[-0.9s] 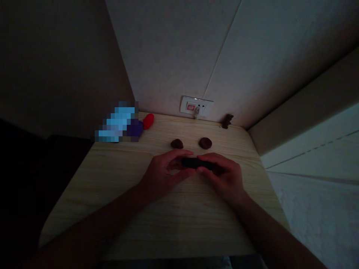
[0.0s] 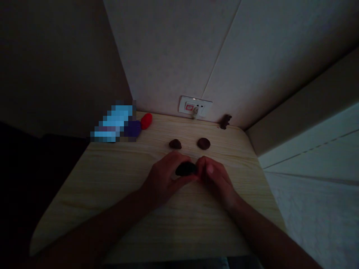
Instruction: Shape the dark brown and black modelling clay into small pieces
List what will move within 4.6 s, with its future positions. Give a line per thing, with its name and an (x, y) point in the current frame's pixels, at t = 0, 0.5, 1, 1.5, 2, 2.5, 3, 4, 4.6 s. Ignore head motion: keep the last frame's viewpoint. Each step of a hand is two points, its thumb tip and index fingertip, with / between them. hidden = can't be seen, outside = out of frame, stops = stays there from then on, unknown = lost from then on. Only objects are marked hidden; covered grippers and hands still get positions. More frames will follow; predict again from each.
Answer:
black modelling clay: (187, 169) (190, 177) (191, 176) (193, 180) (192, 182) (192, 180) (190, 180) (194, 176) (188, 167)
left hand: (197, 176)/(191, 166) (194, 179)/(196, 176) (195, 181)/(197, 174) (198, 184)/(198, 178) (199, 188)/(198, 180) (198, 185)/(197, 178) (196, 185)/(193, 182) (196, 174)/(199, 176) (196, 169)/(195, 171)
right hand: (206, 166)/(198, 176) (196, 179)/(201, 197) (200, 171)/(200, 197) (200, 172)/(200, 198) (197, 174)/(199, 199) (202, 173)/(197, 201) (195, 183)/(195, 207) (201, 168)/(193, 157) (192, 177)/(191, 162)

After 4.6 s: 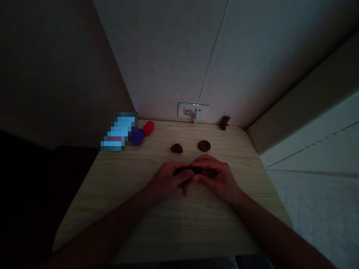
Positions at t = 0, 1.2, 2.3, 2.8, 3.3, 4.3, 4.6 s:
black modelling clay: (190, 170) (192, 168) (195, 167) (197, 170) (193, 171) (192, 167) (197, 169)
left hand: (197, 171)/(197, 173) (192, 174)/(191, 163) (193, 176)/(191, 161) (193, 177)/(191, 165) (192, 174)/(185, 161) (186, 165)/(183, 154) (190, 175)/(191, 166)

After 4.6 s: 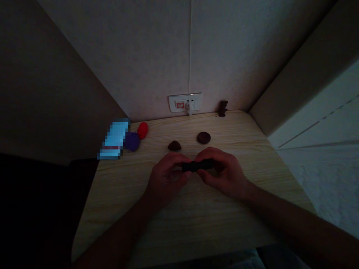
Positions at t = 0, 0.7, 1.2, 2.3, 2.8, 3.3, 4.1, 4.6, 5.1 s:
left hand: (191, 172)/(191, 163) (190, 173)/(189, 167) (190, 173)/(194, 168) (190, 168)/(188, 165) (186, 164)/(188, 162) (186, 167)/(188, 160) (188, 171)/(190, 164) (191, 175)/(191, 165) (192, 171)/(189, 164)
right hand: (198, 172)/(196, 163) (198, 173)/(196, 165) (196, 173)/(195, 166) (197, 175)/(192, 166) (197, 175)/(191, 168) (198, 173)/(193, 165) (198, 172)/(194, 164) (197, 170)/(194, 163) (195, 177)/(191, 165)

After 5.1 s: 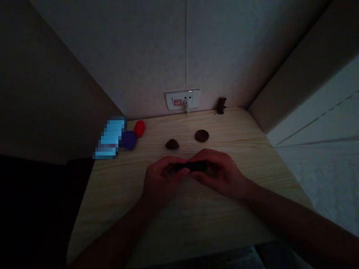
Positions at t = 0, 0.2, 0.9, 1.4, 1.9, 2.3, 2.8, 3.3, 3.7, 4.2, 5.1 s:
right hand: (193, 176)/(189, 164) (192, 179)/(190, 168) (192, 179)/(191, 164) (193, 179)/(190, 167) (192, 170)/(192, 163) (192, 168)/(189, 162) (191, 171)/(189, 160) (192, 173)/(190, 158) (193, 174)/(190, 157) (193, 175)/(189, 163) (192, 168)/(191, 158)

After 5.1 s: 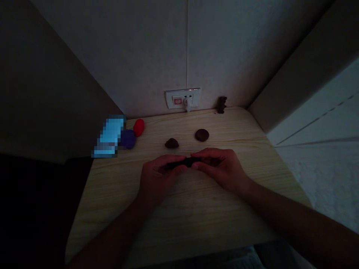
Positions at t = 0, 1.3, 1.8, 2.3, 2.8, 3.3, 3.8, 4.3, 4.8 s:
black modelling clay: (185, 162) (188, 162) (186, 166) (188, 169) (189, 171) (187, 170) (185, 171) (177, 175) (187, 170)
left hand: (187, 166)/(184, 157) (184, 165)/(181, 157) (191, 169)/(187, 158) (191, 170)/(196, 176) (189, 167)/(198, 173) (189, 167)/(196, 171) (187, 163)/(193, 171) (180, 157)/(186, 169) (189, 168)/(194, 174)
right hand: (192, 168)/(191, 157) (192, 172)/(191, 159) (188, 182)/(190, 167) (197, 175)/(187, 161) (196, 174)/(188, 161) (194, 178)/(184, 164) (193, 182)/(180, 162) (190, 186)/(177, 158) (196, 185)/(182, 165)

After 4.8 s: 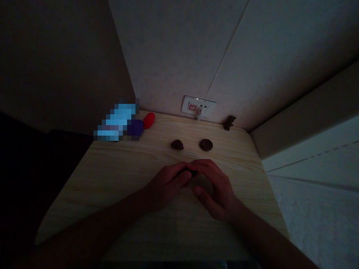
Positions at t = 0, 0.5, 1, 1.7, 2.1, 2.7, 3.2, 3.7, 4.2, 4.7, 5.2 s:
black modelling clay: (190, 173) (181, 170) (190, 173) (185, 170) (188, 168) (186, 166) (186, 167) (186, 170) (187, 167) (189, 173) (188, 166)
left hand: (193, 172)/(194, 179) (185, 158)/(186, 173) (193, 171)/(195, 179) (187, 161)/(192, 169) (191, 168)/(196, 171) (189, 163)/(192, 170) (189, 166)/(195, 166) (192, 171)/(197, 173) (188, 165)/(194, 160) (196, 177)/(199, 173) (192, 171)/(198, 164)
right hand: (196, 190)/(189, 167) (183, 195)/(188, 157) (196, 182)/(189, 164) (185, 186)/(190, 154) (190, 189)/(190, 158) (183, 196)/(192, 154) (188, 193)/(191, 157) (187, 194)/(186, 162) (184, 197)/(192, 155) (198, 191)/(192, 167) (193, 197)/(195, 155)

